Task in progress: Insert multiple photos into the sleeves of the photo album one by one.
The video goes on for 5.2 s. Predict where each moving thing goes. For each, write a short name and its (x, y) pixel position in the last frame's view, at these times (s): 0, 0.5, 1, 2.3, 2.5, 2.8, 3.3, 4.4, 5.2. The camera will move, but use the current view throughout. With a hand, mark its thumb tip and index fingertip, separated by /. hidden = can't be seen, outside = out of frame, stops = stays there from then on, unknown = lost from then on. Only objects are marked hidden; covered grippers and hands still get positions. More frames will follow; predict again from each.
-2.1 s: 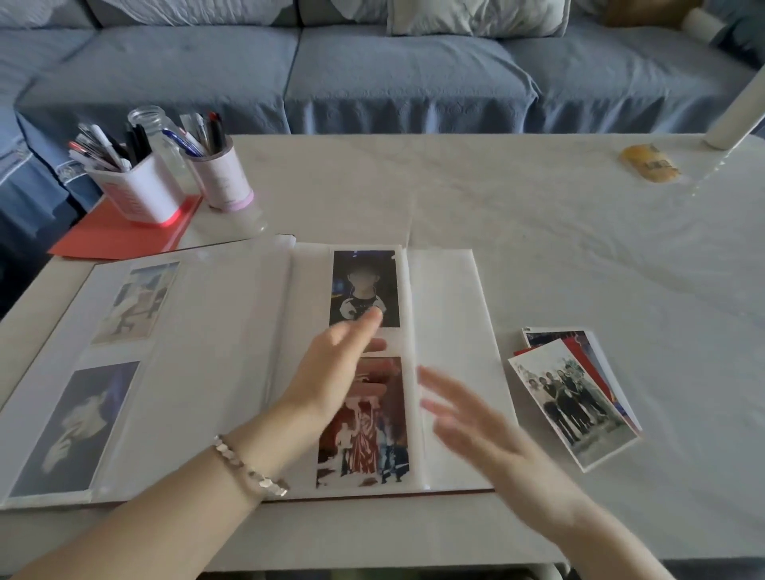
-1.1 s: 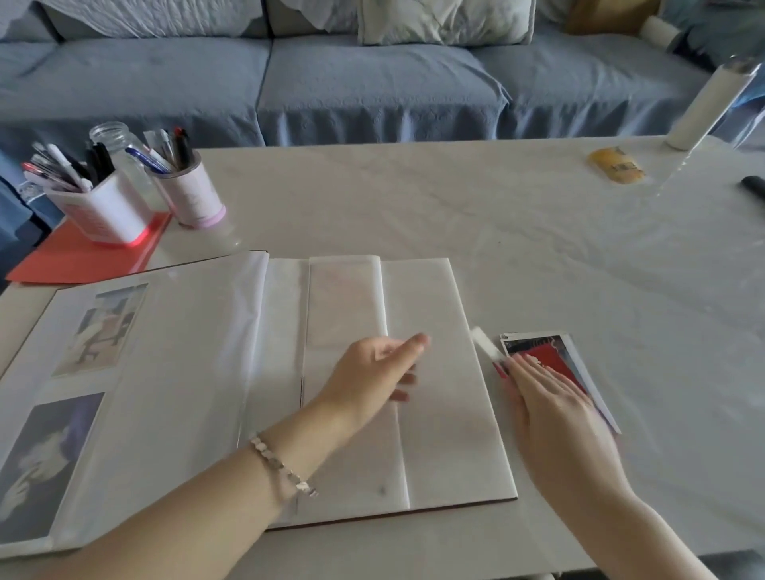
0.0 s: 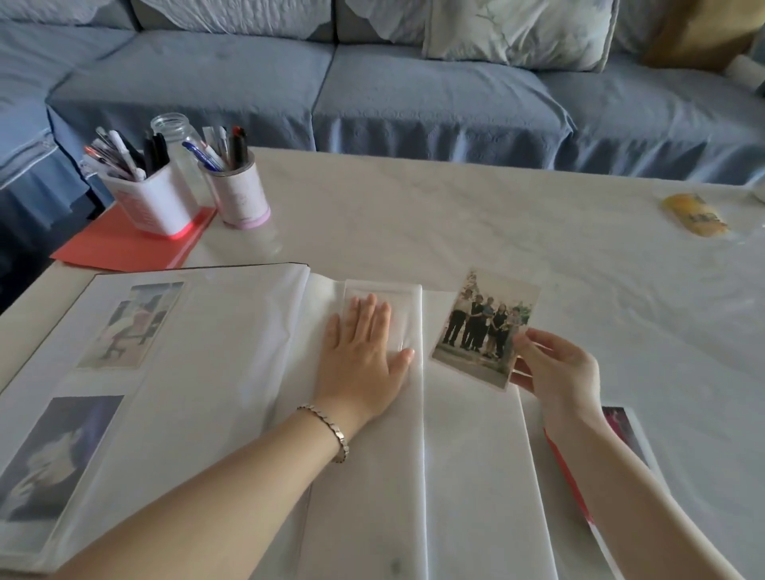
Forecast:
outdoor group photo with dark outfits: (485, 328) (456, 322) (432, 342) (379, 333) (380, 336) stops
red family portrait photo: (592, 460) (592, 460) (592, 460) (592, 460) (592, 460) (592, 460) (613, 470) (526, 453) (457, 511)
left hand: (406, 339)/(381, 293) (396, 344)/(380, 290) (398, 342)/(382, 291) (370, 321)/(362, 291) (373, 322)/(372, 302) (390, 336)/(375, 314) (433, 463)/(387, 377) (407, 449)/(398, 477) (408, 445)/(397, 470)
right hand: (514, 332)/(514, 327) (485, 328)/(484, 325) (456, 348)/(452, 346) (390, 331)/(404, 332) (392, 327)/(401, 337) (521, 404)/(520, 388) (602, 525)/(601, 512) (565, 443)/(589, 403) (486, 485)/(477, 480)

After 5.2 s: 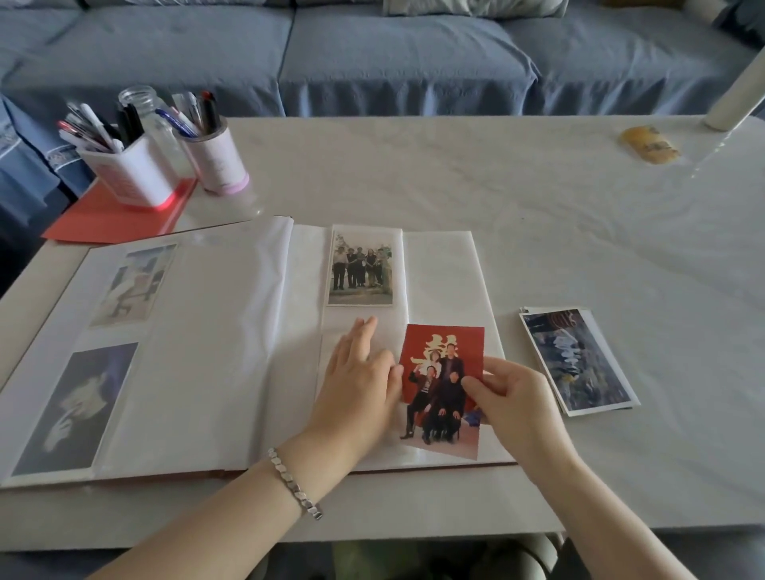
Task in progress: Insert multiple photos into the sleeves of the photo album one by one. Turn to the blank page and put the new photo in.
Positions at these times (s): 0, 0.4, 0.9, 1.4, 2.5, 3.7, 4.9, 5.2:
photo album with clear sleeves: (273, 344) (273, 344) (270, 346) (275, 346) (277, 346) (280, 347) (322, 328) (319, 329)
red family portrait photo: (439, 390) (433, 396) (406, 390) (410, 389) (370, 386) hidden hidden hidden
left hand: (396, 350)/(388, 372) (394, 353)/(388, 373) (349, 343)/(312, 311) (339, 354)/(324, 324) (343, 351)/(331, 319) (438, 327)/(445, 315) (113, 361)/(47, 378) (109, 356)/(99, 359)
right hand: (464, 374)/(453, 364) (453, 381)/(449, 371) (431, 376)/(419, 357) (441, 364)/(434, 358) (397, 361)/(398, 375) (429, 281)/(457, 269) (193, 398)/(214, 321) (195, 398)/(215, 326)

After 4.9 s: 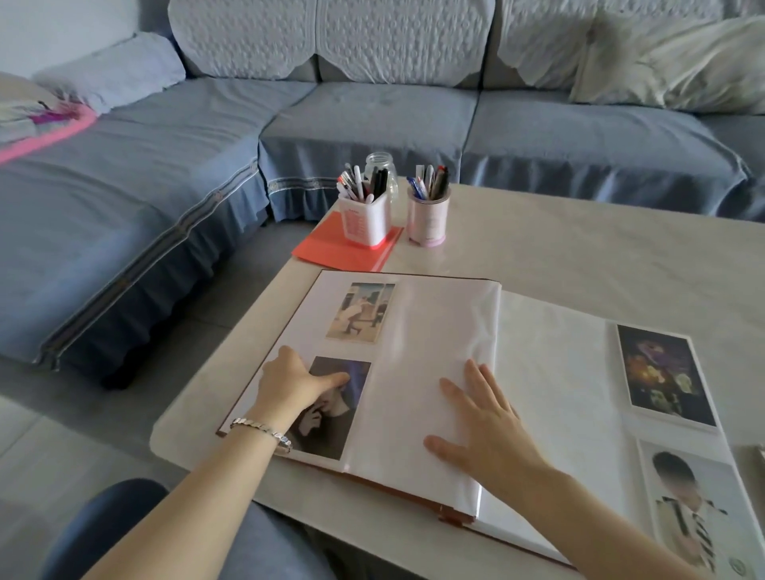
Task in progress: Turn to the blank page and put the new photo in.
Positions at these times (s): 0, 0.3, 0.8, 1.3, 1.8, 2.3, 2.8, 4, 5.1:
photo album with clear sleeves: (488, 389) (488, 390) (485, 396) (459, 390) stops
dark group photo with red lettering: outside outside outside outside outside (764, 439) (690, 381) (696, 351) (664, 352)
left hand: (349, 371)/(307, 371) (357, 369)/(345, 368) (578, 393)/(594, 345) (675, 488)/(666, 414) (629, 489)/(623, 426) (710, 417)/(704, 436) (622, 365)/(636, 358) (611, 356)/(582, 311) (604, 353)/(581, 316)
right hand: (422, 428)/(439, 364) (424, 430)/(439, 369) (610, 318)/(569, 295) (705, 416)/(699, 415) outside (761, 491)/(737, 440) (688, 402)/(679, 397) (711, 361)/(715, 374) (671, 359)/(677, 358)

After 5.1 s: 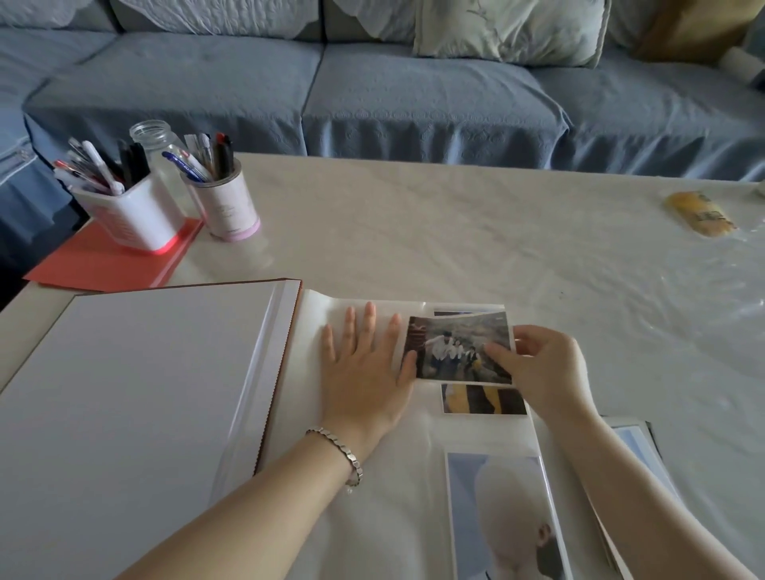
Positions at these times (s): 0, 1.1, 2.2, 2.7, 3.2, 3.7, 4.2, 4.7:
dark group photo with red lettering: (458, 347) (464, 353) (496, 352) (471, 359) (445, 344) (390, 339) (387, 338) (360, 336)
left hand: (411, 352)/(398, 304) (405, 352)/(397, 308) (389, 339)/(407, 335) (380, 341)/(405, 333) (383, 332)/(379, 311) (369, 390)/(330, 365) (369, 395)/(332, 346) (371, 398)/(341, 354)
right hand: (482, 342)/(486, 340) (485, 349)/(491, 348) (520, 351)/(528, 355) (492, 360)/(501, 362) (466, 343)/(474, 341) (440, 320)/(433, 346) (432, 335)/(430, 334) (401, 331)/(411, 337)

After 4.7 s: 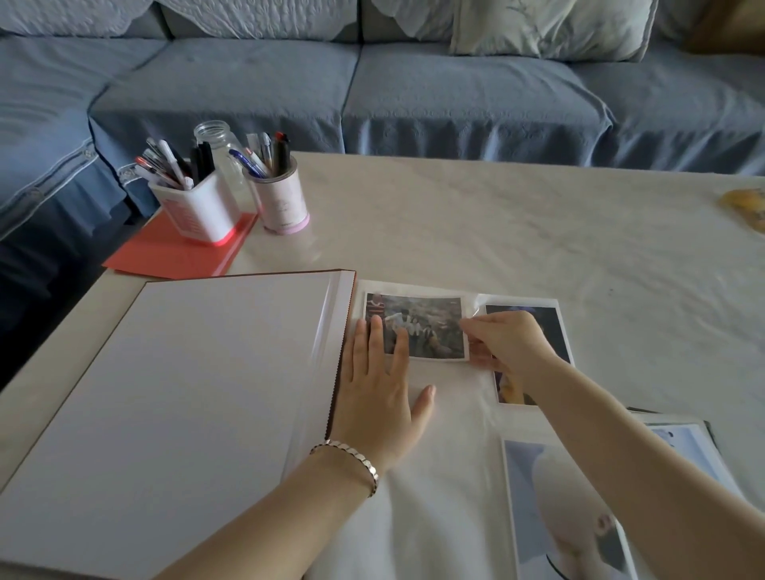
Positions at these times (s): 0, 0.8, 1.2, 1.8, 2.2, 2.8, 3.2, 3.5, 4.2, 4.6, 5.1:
light blue group photo: (687, 460) (687, 460) (687, 460) (698, 489) (647, 451) (578, 448) (593, 452) (573, 444) (550, 459) (518, 442) (456, 421)
left hand: (425, 384)/(393, 343) (428, 376)/(420, 338) (484, 371)/(479, 330) (488, 429)/(481, 370) (619, 450)/(593, 462) (477, 401)/(459, 356) (477, 421)/(449, 356) (470, 425)/(451, 357) (467, 425)/(450, 358) (454, 425)/(445, 376) (441, 466)/(399, 381)
right hand: (453, 323)/(461, 329) (499, 332)/(493, 315) (644, 457)/(652, 440) outside/(687, 554) (676, 497)/(638, 454) (603, 458)/(597, 450) (607, 462)/(612, 461) (587, 456)/(590, 471) (563, 471)/(560, 481) (539, 443)/(547, 463) (494, 398)/(494, 432)

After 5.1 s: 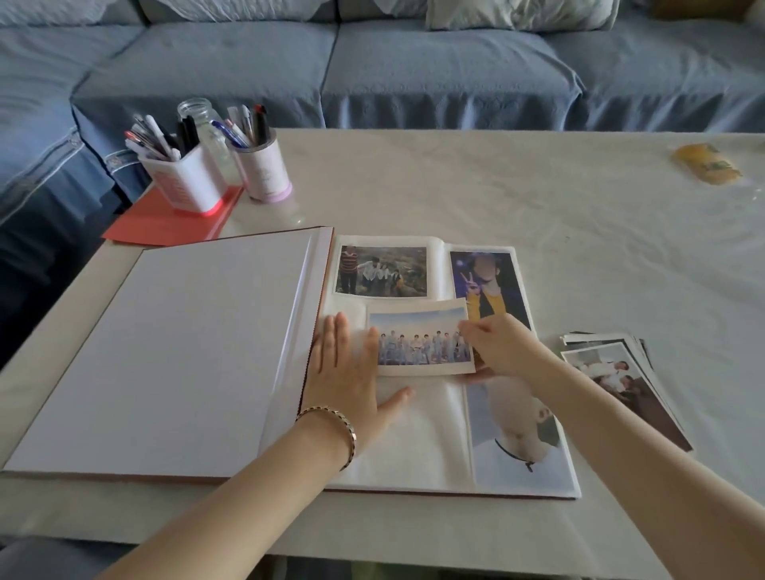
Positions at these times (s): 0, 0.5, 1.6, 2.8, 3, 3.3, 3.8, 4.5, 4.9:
light blue group photo: (420, 338) (381, 340) stops
brown indoor group photo: (628, 392) (628, 392) (628, 392) (482, 395) (532, 392) (546, 406) (512, 428) (455, 440) (434, 436)
left hand: (410, 380)/(373, 315) (411, 382)/(371, 312) (402, 374)/(380, 317) (433, 359)/(429, 380) (461, 427)/(422, 348) (455, 421)/(413, 353) (431, 413)/(407, 380) (444, 430)/(422, 374) (379, 507)/(347, 364)
right hand: (456, 325)/(456, 353) (435, 330)/(429, 344) (560, 368)/(568, 349) (508, 381)/(503, 365) (565, 380)/(557, 370) (580, 403)/(573, 420) (541, 431)/(533, 435) (468, 421)/(462, 440) (488, 413)/(477, 415)

